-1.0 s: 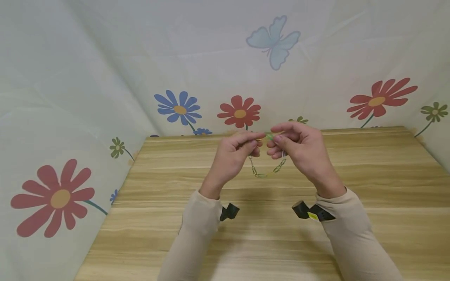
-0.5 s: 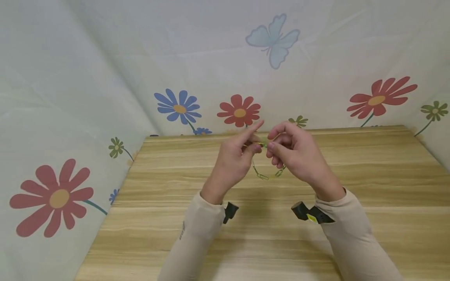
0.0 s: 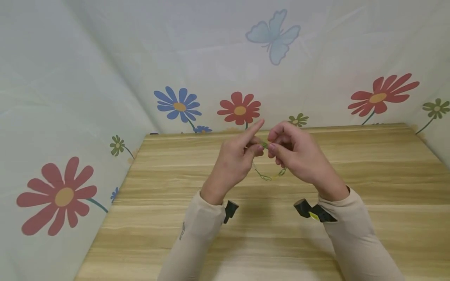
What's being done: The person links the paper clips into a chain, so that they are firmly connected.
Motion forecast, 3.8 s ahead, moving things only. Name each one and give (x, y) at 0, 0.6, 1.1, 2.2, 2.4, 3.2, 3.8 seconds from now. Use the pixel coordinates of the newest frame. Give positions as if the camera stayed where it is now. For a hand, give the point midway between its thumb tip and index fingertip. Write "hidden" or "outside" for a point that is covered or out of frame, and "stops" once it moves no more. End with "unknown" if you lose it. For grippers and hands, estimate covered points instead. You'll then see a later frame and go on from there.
green and yellow paper clip chain: (268, 160) (270, 157) (274, 153) (267, 129) (266, 129) (260, 139) (260, 165)
left hand: (258, 134) (258, 131) (253, 140) (230, 120) (229, 119) (233, 135) (240, 164)
right hand: (263, 144) (270, 142) (286, 137) (296, 120) (295, 120) (276, 134) (272, 162)

